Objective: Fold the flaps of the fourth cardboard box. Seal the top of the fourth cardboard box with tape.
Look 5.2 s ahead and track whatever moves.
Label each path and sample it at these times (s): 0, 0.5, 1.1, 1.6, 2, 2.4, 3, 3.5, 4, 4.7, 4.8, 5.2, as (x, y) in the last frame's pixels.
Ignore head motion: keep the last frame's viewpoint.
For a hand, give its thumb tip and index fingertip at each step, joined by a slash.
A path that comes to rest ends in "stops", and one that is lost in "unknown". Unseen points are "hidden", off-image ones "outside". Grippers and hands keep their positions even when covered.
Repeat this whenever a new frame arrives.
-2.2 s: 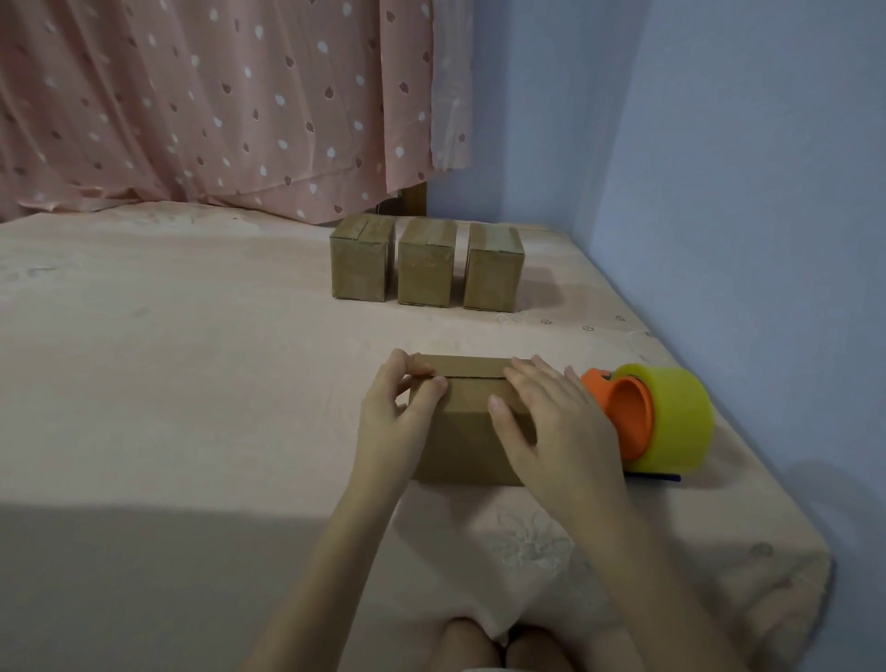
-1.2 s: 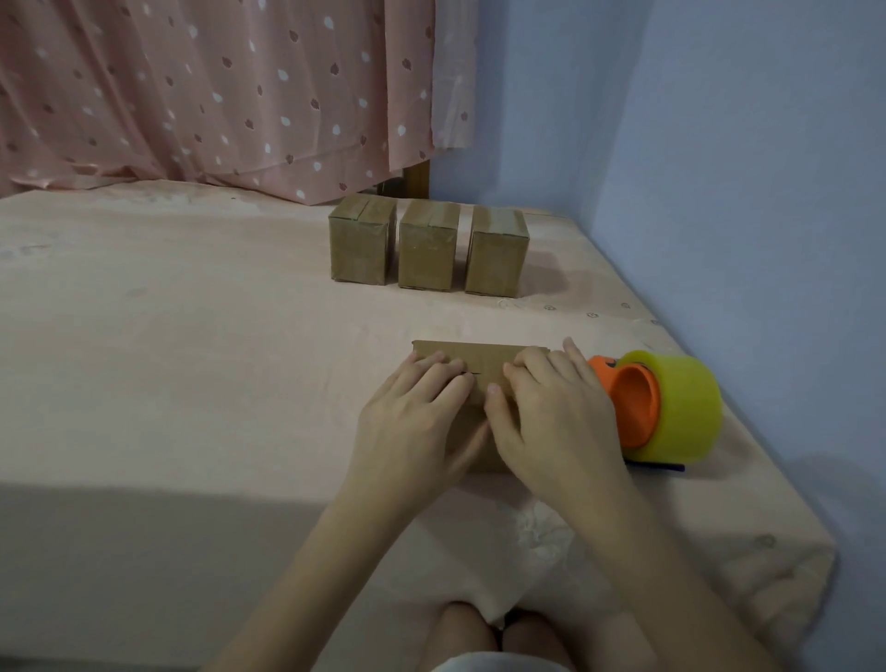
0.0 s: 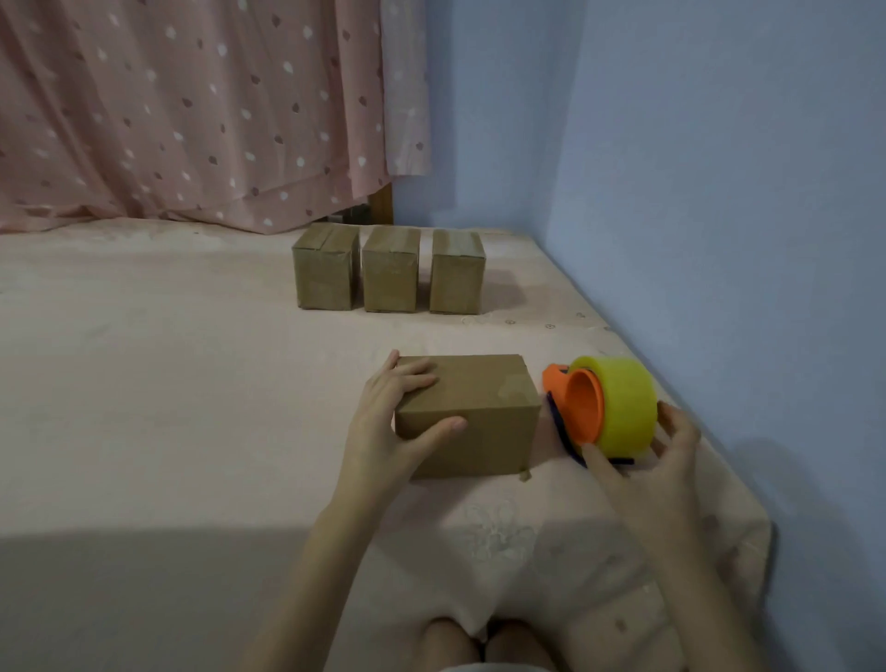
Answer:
blue and orange tape dispenser with yellow tape roll: (601, 409) (602, 410) (586, 418) (719, 292) (517, 254) (503, 300) (499, 305) stops
left hand: (463, 414)/(439, 371) (461, 416)/(437, 374) (461, 414)/(438, 374) (466, 414)/(440, 375) (475, 412)/(441, 371) (476, 411)/(445, 368) (402, 324)/(439, 342) (423, 328)/(442, 336) (420, 327)/(438, 338) (408, 313)/(433, 351) (408, 315)/(431, 348) (404, 328)/(417, 350)
right hand: (578, 447)/(647, 399) (582, 464)/(595, 448) (557, 471)/(554, 427) (668, 273)/(674, 313) (560, 150)/(520, 200) (498, 252)/(530, 261) (497, 254)/(529, 267) (499, 253)/(529, 266) (497, 255)/(526, 268) stops

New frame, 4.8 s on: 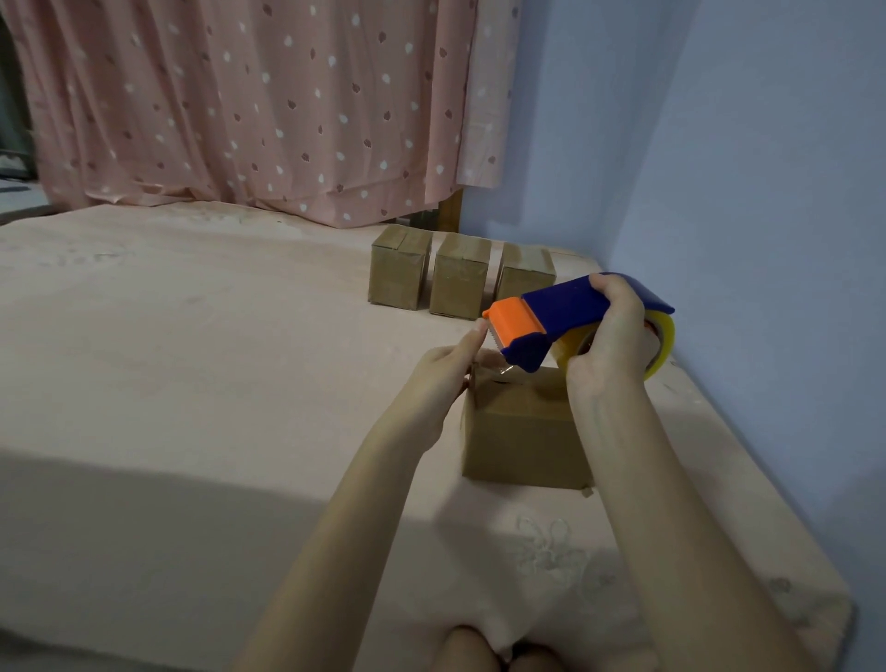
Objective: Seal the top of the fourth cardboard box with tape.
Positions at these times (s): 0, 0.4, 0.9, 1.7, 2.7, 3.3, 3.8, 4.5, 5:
blue and orange tape dispenser with yellow tape roll: (586, 324) (583, 323) (578, 326) (591, 326) (608, 313) (592, 310) (592, 311) (594, 314) (597, 316)
left hand: (487, 322)/(505, 357) (480, 334)/(490, 357) (471, 334)/(484, 369) (469, 349)/(472, 386) (469, 342)/(483, 377) (468, 347)/(458, 363) (433, 403)/(430, 397) (447, 391)/(450, 388) (496, 385)/(501, 362)
right hand: (589, 271)/(615, 288) (583, 274)/(608, 287) (577, 276)/(608, 285) (592, 271)/(625, 281) (557, 282)/(588, 273) (538, 286)/(573, 268) (547, 286)/(577, 271) (550, 289)/(583, 275) (553, 282)/(589, 276)

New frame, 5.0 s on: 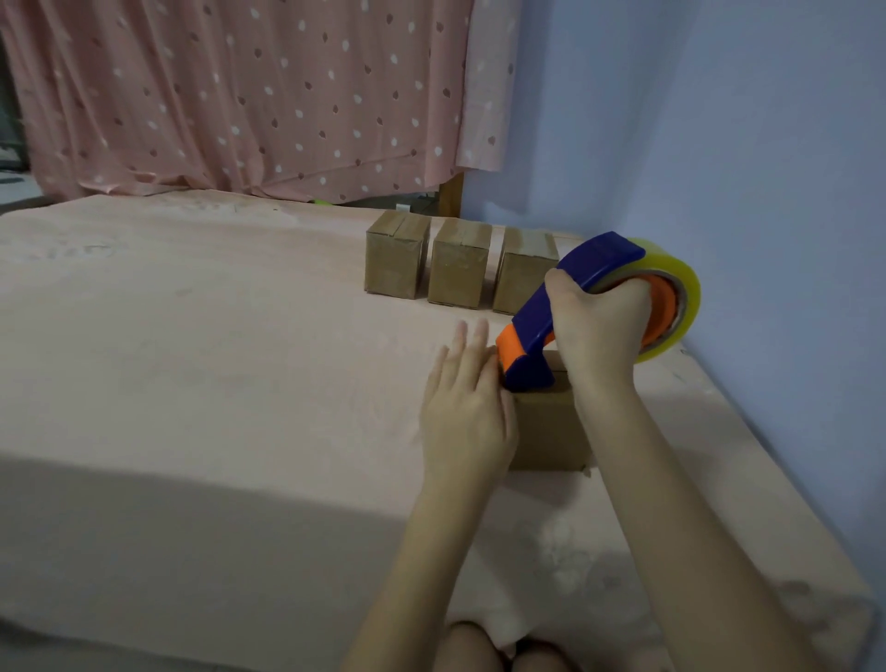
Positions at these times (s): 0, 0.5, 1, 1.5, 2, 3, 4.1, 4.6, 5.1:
brown cardboard box: (526, 412) (528, 410) (543, 412) stops
blue and orange tape dispenser with yellow tape roll: (602, 305) (606, 308) (650, 320) (644, 313) (641, 307) (697, 319) (681, 324) (697, 338) (734, 346)
left hand: (494, 380)/(500, 354) (532, 407)/(501, 365) (532, 406)/(496, 368) (535, 407)/(500, 372) (561, 431)/(507, 365) (577, 451)/(517, 377) (613, 418)/(568, 334) (602, 450)/(540, 389) (613, 426)/(566, 343)
right hand: (554, 268)/(593, 261) (549, 291)/(588, 272) (619, 283)/(658, 284) (585, 296)/(616, 282) (575, 294)/(622, 269) (654, 286)/(692, 277) (622, 302)/(665, 285) (676, 300)/(711, 298) (684, 320)/(721, 307)

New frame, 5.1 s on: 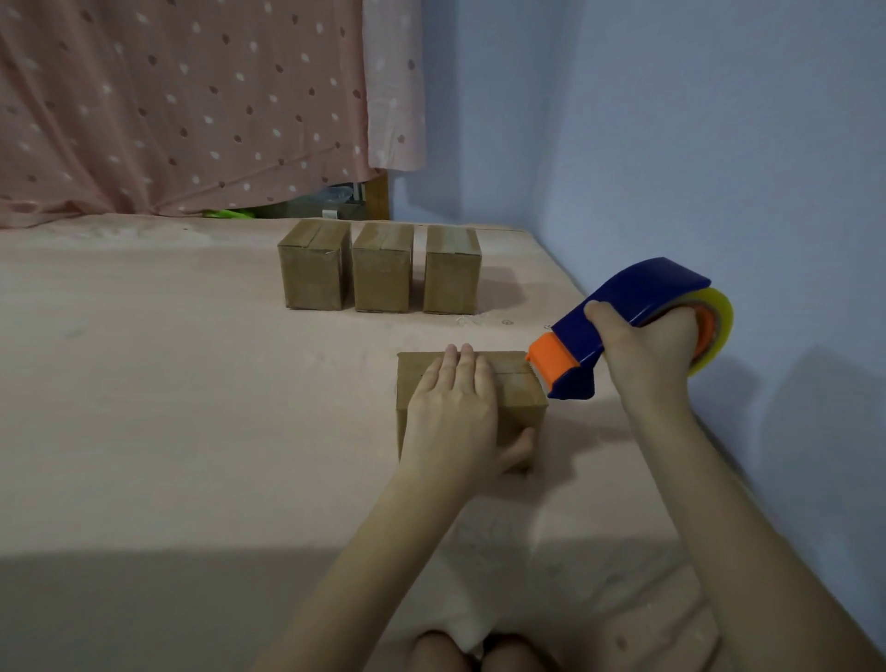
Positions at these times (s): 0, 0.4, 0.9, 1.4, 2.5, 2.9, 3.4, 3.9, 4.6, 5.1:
brown cardboard box: (471, 412) (443, 411) (428, 411) (431, 409) stops
blue and orange tape dispenser with yellow tape roll: (637, 323) (607, 343) (597, 345) (659, 332) (605, 340) (593, 324) (593, 327) (593, 322) (618, 332) (665, 359)
left hand: (536, 416)/(485, 340) (513, 418)/(465, 334) (504, 405)/(490, 330) (525, 406)/(496, 328) (499, 408)/(495, 331) (504, 412)/(496, 331) (505, 416)/(496, 330) (509, 419)/(499, 332) (494, 403)/(488, 329) (505, 345)/(492, 376)
right hand: (590, 304)/(622, 287) (573, 319)/(599, 310) (568, 313)/(597, 307) (627, 301)/(656, 292) (529, 331)/(577, 305) (512, 323)/(553, 304) (512, 331)/(553, 307) (515, 320)/(554, 298) (545, 330)/(574, 337) (614, 336)/(659, 321)

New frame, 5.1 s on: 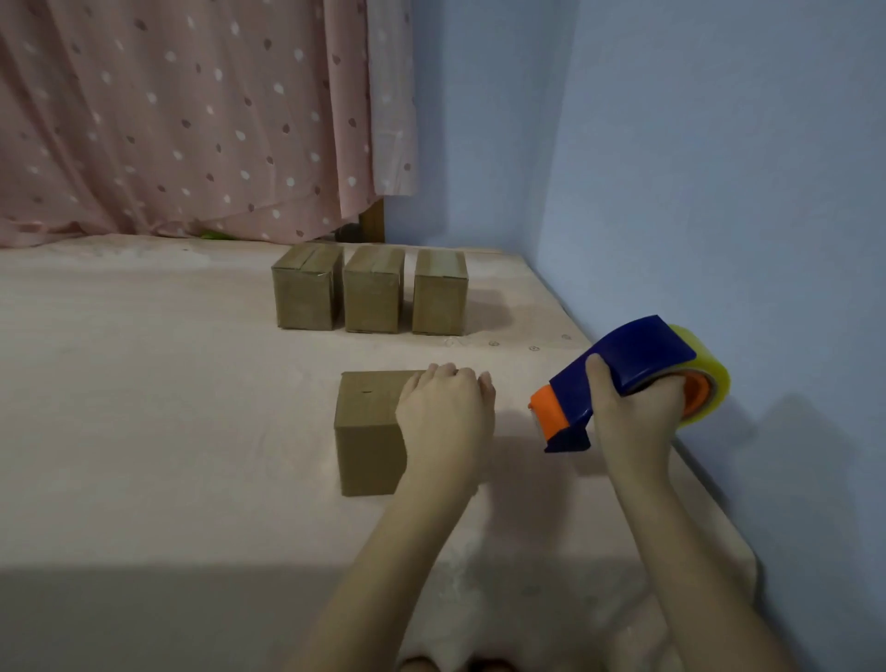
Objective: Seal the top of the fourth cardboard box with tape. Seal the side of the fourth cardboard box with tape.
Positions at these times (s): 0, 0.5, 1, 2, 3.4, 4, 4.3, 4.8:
blue and orange tape dispenser with yellow tape roll: (633, 381) (633, 394) (632, 398) (627, 394) (566, 423) stops
left hand: (481, 366)/(469, 396) (467, 385)/(460, 364) (476, 393)/(463, 366) (607, 332)/(610, 345) (549, 485)/(548, 418) (399, 366)/(410, 347) (364, 362)/(375, 340) (365, 375)/(369, 366)
right hand: (585, 359)/(627, 345) (584, 372)/(629, 352) (585, 375)/(629, 355) (543, 424)/(564, 379) (593, 487)/(581, 459) (520, 409)/(510, 379) (446, 426)/(446, 426) (427, 459)/(443, 426)

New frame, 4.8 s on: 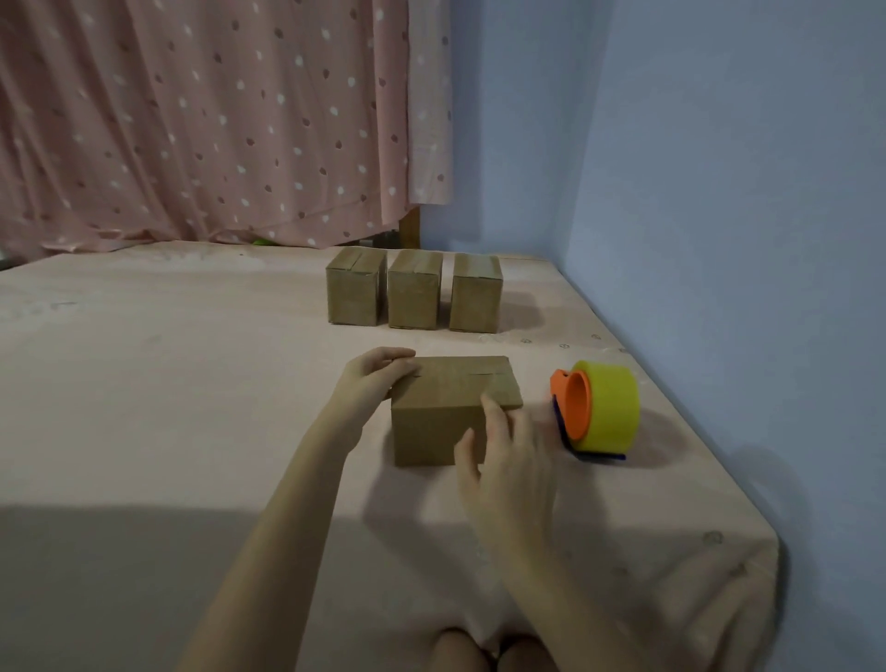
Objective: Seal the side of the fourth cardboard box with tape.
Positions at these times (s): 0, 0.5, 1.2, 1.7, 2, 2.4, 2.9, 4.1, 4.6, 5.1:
brown cardboard box: (454, 409) (462, 388) (481, 402) (476, 403) (477, 404) (478, 404) (479, 402) (489, 395) stops
blue and orange tape dispenser with yellow tape roll: (597, 409) (597, 409) (597, 409) (597, 409) (597, 409) (597, 409) (597, 409) (593, 422) (589, 423) (615, 271)
left hand: (415, 358)/(417, 351) (416, 344)/(435, 342) (461, 374)/(474, 379) (472, 396)/(461, 390) (464, 401)/(452, 386) (475, 413)/(458, 379) (480, 411)/(457, 374) (482, 402)/(466, 371) stops
right hand: (470, 430)/(484, 403) (444, 415)/(498, 351) (499, 376)/(480, 352) (479, 406)/(469, 380) (479, 413)/(471, 380) (474, 409)/(471, 382) (510, 407)/(485, 371) (568, 468)/(571, 441) (581, 478)/(603, 464) (579, 232)/(620, 213)

